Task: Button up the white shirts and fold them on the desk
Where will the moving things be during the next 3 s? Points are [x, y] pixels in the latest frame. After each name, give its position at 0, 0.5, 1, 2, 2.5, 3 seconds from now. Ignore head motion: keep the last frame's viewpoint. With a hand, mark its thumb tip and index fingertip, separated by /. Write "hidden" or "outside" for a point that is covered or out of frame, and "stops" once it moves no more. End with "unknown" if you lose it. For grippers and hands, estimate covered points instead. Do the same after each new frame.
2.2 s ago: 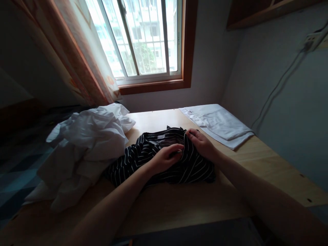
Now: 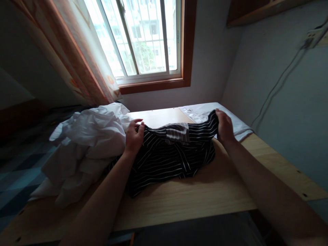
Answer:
black striped shirt: [170, 152] [166, 153] [173, 153] [110, 138] [82, 131] [90, 126]
left hand: [144, 124]/[142, 120] [160, 150]/[157, 138] [164, 133]/[168, 132] unknown
right hand: [215, 112]/[210, 114] [193, 145]/[190, 135] [188, 131]/[188, 125] [180, 137]/[175, 136] [180, 137]/[175, 138] [186, 131]/[182, 131]

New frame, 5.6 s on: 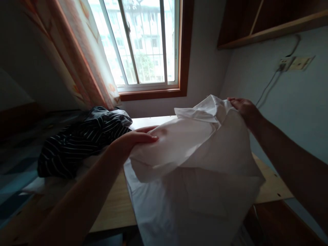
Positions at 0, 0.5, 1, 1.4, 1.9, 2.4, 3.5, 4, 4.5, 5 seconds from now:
white button-up shirt: [197, 171] [183, 170] [180, 179] [177, 175] [179, 173] [178, 174] [177, 177] [180, 181] stops
right hand: [229, 100]/[225, 103] [209, 102]/[208, 98] [189, 201]/[181, 184] [231, 166]/[224, 166] [224, 155]/[216, 150] [185, 195]/[184, 190] [229, 228]/[224, 231] [188, 150]/[184, 149] [169, 141]/[167, 139] [175, 142]/[176, 144]

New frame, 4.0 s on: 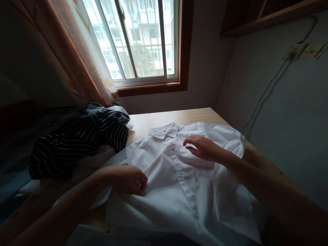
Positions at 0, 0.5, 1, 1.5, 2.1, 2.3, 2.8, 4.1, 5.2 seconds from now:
left hand: [140, 194]/[141, 196] [164, 138]/[164, 134] [171, 138]/[172, 141] [172, 139]/[174, 139] [173, 139]/[174, 139] [174, 139]/[174, 139] [173, 141]/[173, 141] [168, 136]/[167, 138] [175, 148]/[177, 149]
right hand: [188, 148]/[183, 148] [169, 138]/[166, 136] [174, 139]/[176, 142] [174, 135]/[176, 138] [175, 135]/[176, 138] [174, 136]/[176, 138] [174, 139]/[174, 139] [176, 135]/[179, 137] [185, 127]/[188, 130]

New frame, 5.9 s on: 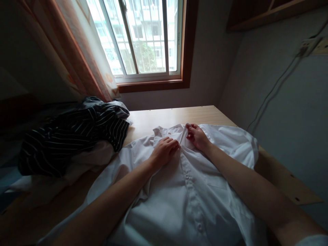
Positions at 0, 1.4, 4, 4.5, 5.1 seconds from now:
left hand: [178, 146]/[177, 150] [173, 147]/[174, 148] [190, 167]/[185, 169] [182, 180]/[180, 171] [173, 147]/[173, 147]
right hand: [187, 125]/[189, 128] [198, 124]/[200, 126] unknown

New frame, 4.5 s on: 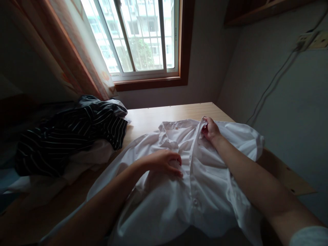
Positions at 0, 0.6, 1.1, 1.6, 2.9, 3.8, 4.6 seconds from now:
white button-up shirt: [182, 178] [183, 174] [180, 166] [178, 166] stops
left hand: [181, 176]/[179, 167] [172, 144]/[172, 144] [172, 134]/[174, 134] [168, 142]/[172, 139] [173, 139]/[176, 140] stops

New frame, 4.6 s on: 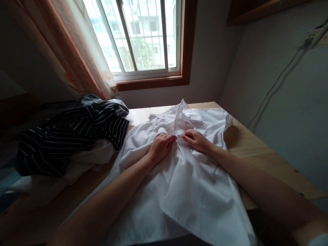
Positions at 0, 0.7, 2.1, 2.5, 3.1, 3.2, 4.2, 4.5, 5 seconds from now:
left hand: [174, 140]/[177, 140] [173, 140]/[174, 142] [172, 141]/[174, 137] [174, 142]/[173, 137] [174, 145]/[174, 139] [175, 147]/[176, 141] [181, 148]/[177, 149] [180, 148]/[179, 148] [171, 132]/[168, 138]

